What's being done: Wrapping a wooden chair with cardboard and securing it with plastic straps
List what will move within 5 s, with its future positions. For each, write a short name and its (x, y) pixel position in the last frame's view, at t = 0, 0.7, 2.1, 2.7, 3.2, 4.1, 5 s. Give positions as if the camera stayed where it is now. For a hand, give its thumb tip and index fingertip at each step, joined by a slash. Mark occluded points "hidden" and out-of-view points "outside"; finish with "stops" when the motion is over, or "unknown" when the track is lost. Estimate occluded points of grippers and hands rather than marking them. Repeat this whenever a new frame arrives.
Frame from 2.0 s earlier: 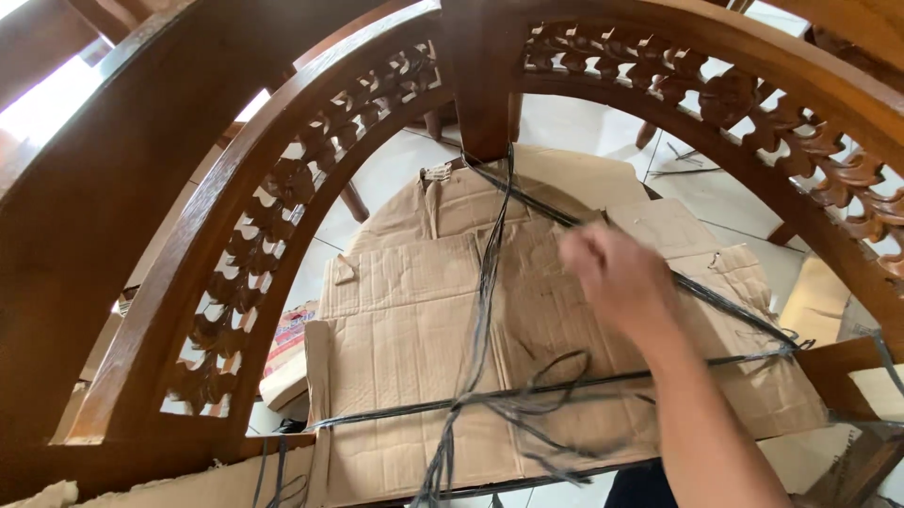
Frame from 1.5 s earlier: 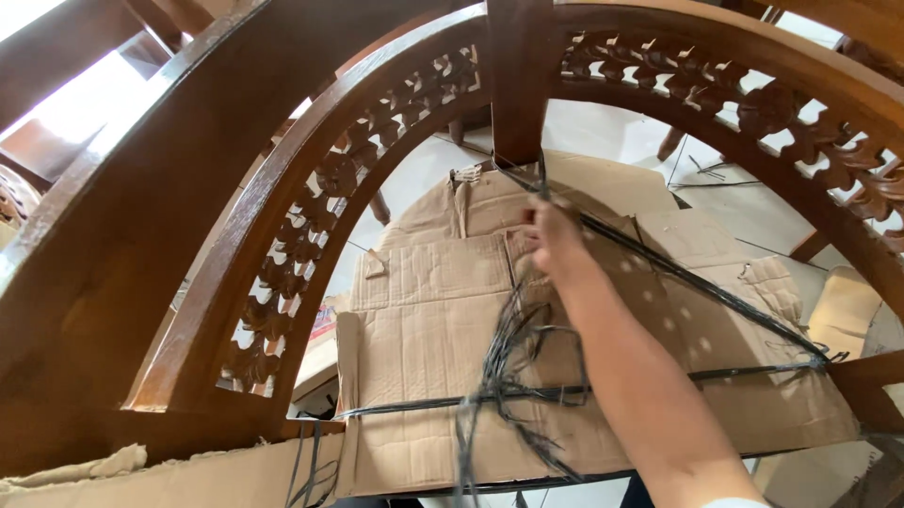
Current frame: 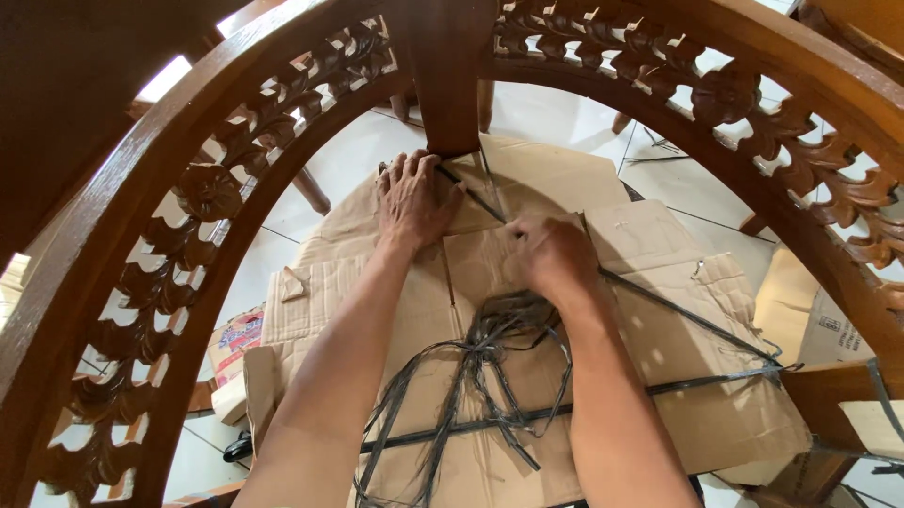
long black plastic strap: (508, 310) (500, 351) outside outside outside outside outside
left hand: (460, 190)/(437, 157) (467, 283)/(464, 273) outside outside outside outside outside
right hand: (526, 243)/(506, 233) (487, 269)/(472, 265) (493, 475)/(444, 467) outside outside outside outside

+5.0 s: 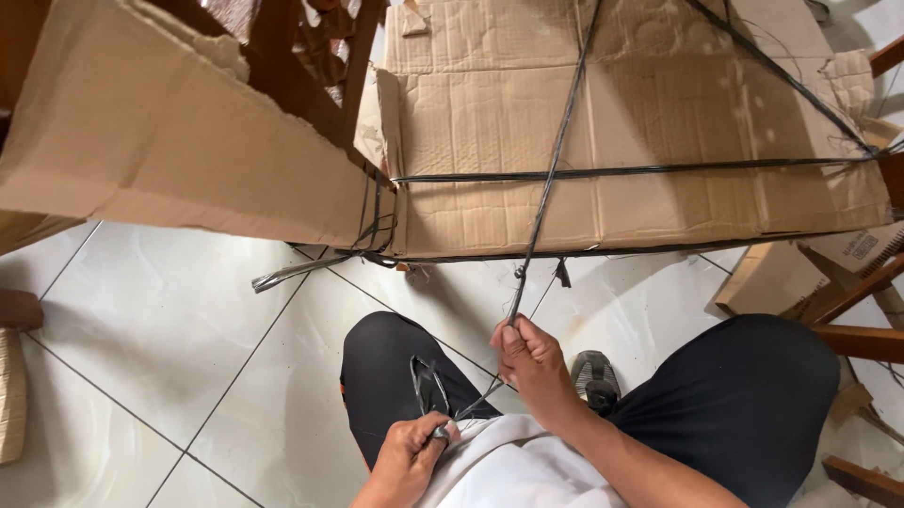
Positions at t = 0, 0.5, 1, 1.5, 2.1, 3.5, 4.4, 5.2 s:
long black plastic strap: (518, 294) (529, 275) (515, 288) (506, 302) (437, 307) (425, 351) (421, 387) (367, 320)
left hand: (439, 443)/(455, 445) (514, 296)/(533, 295) (515, 366)/(507, 389) (438, 387)/(460, 421) (377, 417)/(387, 445) (309, 438)/(350, 445) (410, 405)/(421, 423) (279, 337)/(291, 342)
right hand: (505, 332)/(495, 350) (512, 354)/(507, 364) (525, 232)/(501, 189) (537, 190)/(522, 175) (541, 220)/(524, 190) (428, 371)/(437, 376) (421, 333)/(409, 341) (662, 240)/(647, 257)

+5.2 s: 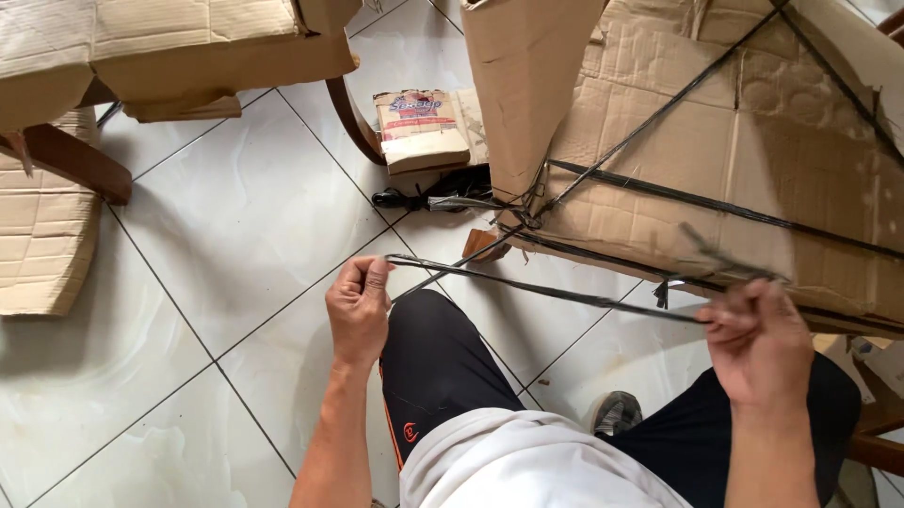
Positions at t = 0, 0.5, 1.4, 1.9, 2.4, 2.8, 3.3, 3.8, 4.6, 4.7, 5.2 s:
long black plastic strap: (466, 272) (399, 266) (414, 290) (445, 286) (473, 282) (482, 328) (441, 234) (444, 212) (490, 236) (486, 235) (589, 118)
left hand: (383, 262)/(389, 271) (330, 232)/(339, 235) (350, 277)/(369, 290) (394, 317)/(399, 324) (422, 357)/(418, 359) (428, 366)/(433, 378) (364, 295)/(374, 315) (343, 126)/(352, 128) (413, 80)/(419, 86) (406, 80)/(411, 84) (391, 86)/(391, 87)
right hand: (772, 284)/(752, 296) (731, 306)/(718, 311) (451, 300)/(451, 299) (452, 327)/(478, 243) (440, 380)/(434, 314) (558, 331)/(516, 331) (521, 244)/(501, 235) (622, 265)/(602, 256) (586, 105)/(632, 54) (565, 99)/(614, 31) (700, 93)/(677, 90)

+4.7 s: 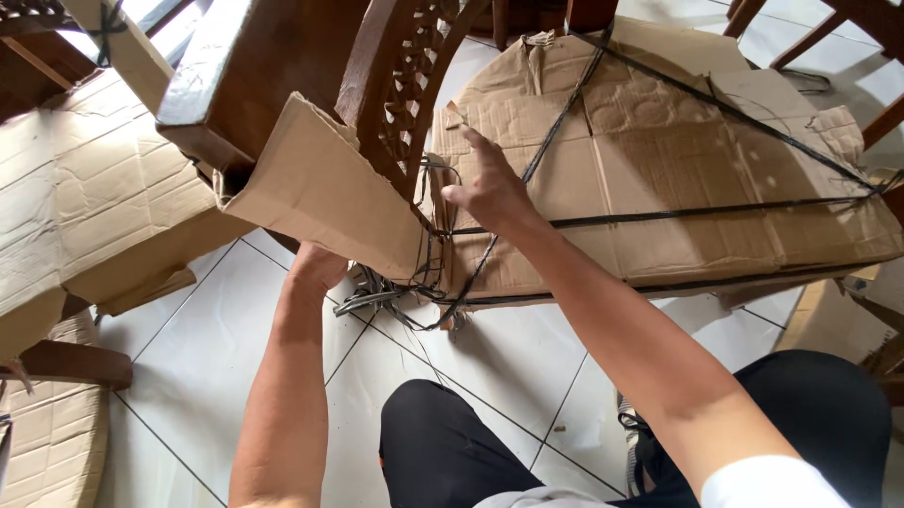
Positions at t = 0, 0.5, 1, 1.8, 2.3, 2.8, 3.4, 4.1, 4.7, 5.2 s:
long black plastic strap: (428, 323) (472, 203) (580, 184) (694, 133) (695, 109) (633, 157) (704, 116) (719, 119) (742, 108) (733, 118)
left hand: (313, 218)/(318, 221) (302, 228)/(301, 229) (337, 295)/(341, 299) (697, 195)/(675, 170) (771, 204)/(756, 213) (888, 217)/(873, 210) (706, 120)/(696, 111) (703, 139)/(696, 130) (717, 114)/(738, 106) (712, 120)/(700, 127)
right hand: (445, 195)/(465, 130) (547, 160)/(529, 163) (707, 137)/(700, 166) (814, 84)/(801, 107) (778, 84)/(784, 94) (795, 86)/(788, 91) (822, 80)/(810, 92) (802, 88)/(795, 94) (806, 104)/(799, 99) (798, 93)/(795, 92)

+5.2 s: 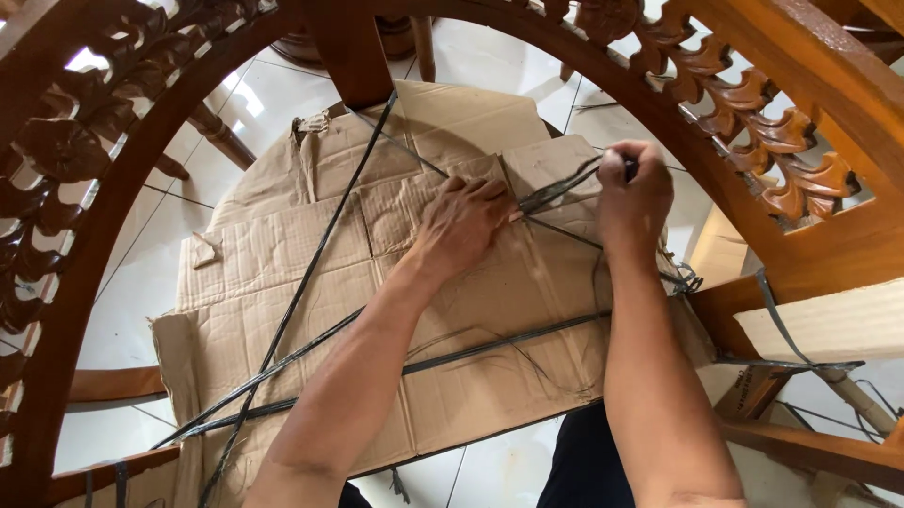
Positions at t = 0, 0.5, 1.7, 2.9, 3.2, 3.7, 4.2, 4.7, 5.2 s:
long black plastic strap: (544, 196) (541, 217) (527, 266) (521, 279) (521, 270) (506, 295) (475, 309) (422, 342) (494, 200)
left hand: (513, 209)/(507, 214) (503, 216)/(501, 226) (517, 214)/(506, 231) (517, 208)/(519, 218) (509, 204)/(516, 209) (497, 222)/(496, 211) (423, 286)/(420, 274) (479, 281)/(486, 256) (483, 246)/(493, 233)
right hand: (610, 157)/(610, 153) (615, 219)/(607, 205) (584, 306)/(578, 300) outside/(557, 474) (549, 367)/(591, 308) (526, 359)/(519, 355) (451, 399)/(449, 402) (421, 400)/(407, 404) (508, 102)/(497, 114)

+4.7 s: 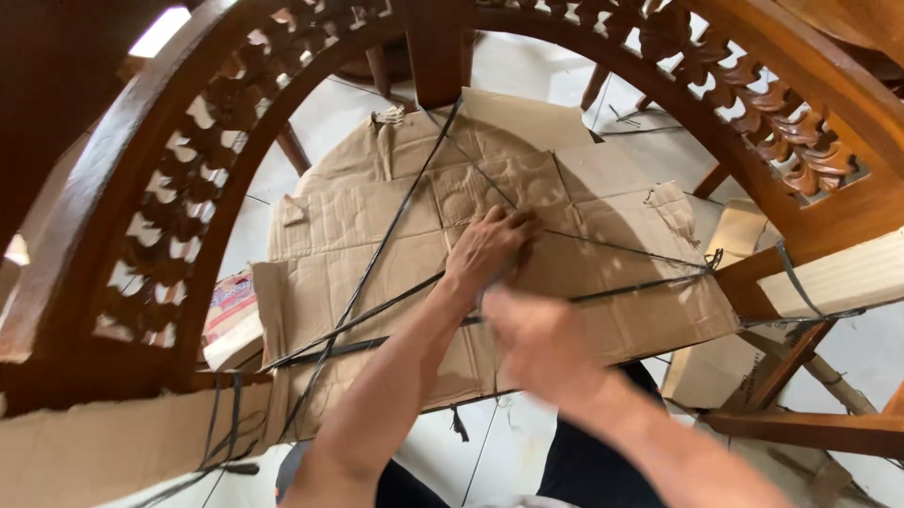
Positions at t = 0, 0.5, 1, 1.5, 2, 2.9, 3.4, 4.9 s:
long black plastic strap: (490, 289) (539, 186) (542, 186) (551, 176) (546, 185) (527, 176) (533, 219) (529, 274)
left hand: (530, 248)/(535, 228) (529, 222)/(538, 212) (528, 231)/(528, 230) (530, 226)/(536, 202) (537, 213)/(537, 200) (514, 220)/(527, 204) (512, 226)/(524, 208) (497, 226)/(522, 197)
right hand: (508, 323)/(498, 323) (552, 108)/(543, 117) (557, 260)/(541, 223) (601, 249)/(591, 235) (536, 244)/(541, 224) (533, 234)/(525, 240) (554, 231)/(554, 232) (532, 421)/(523, 436)

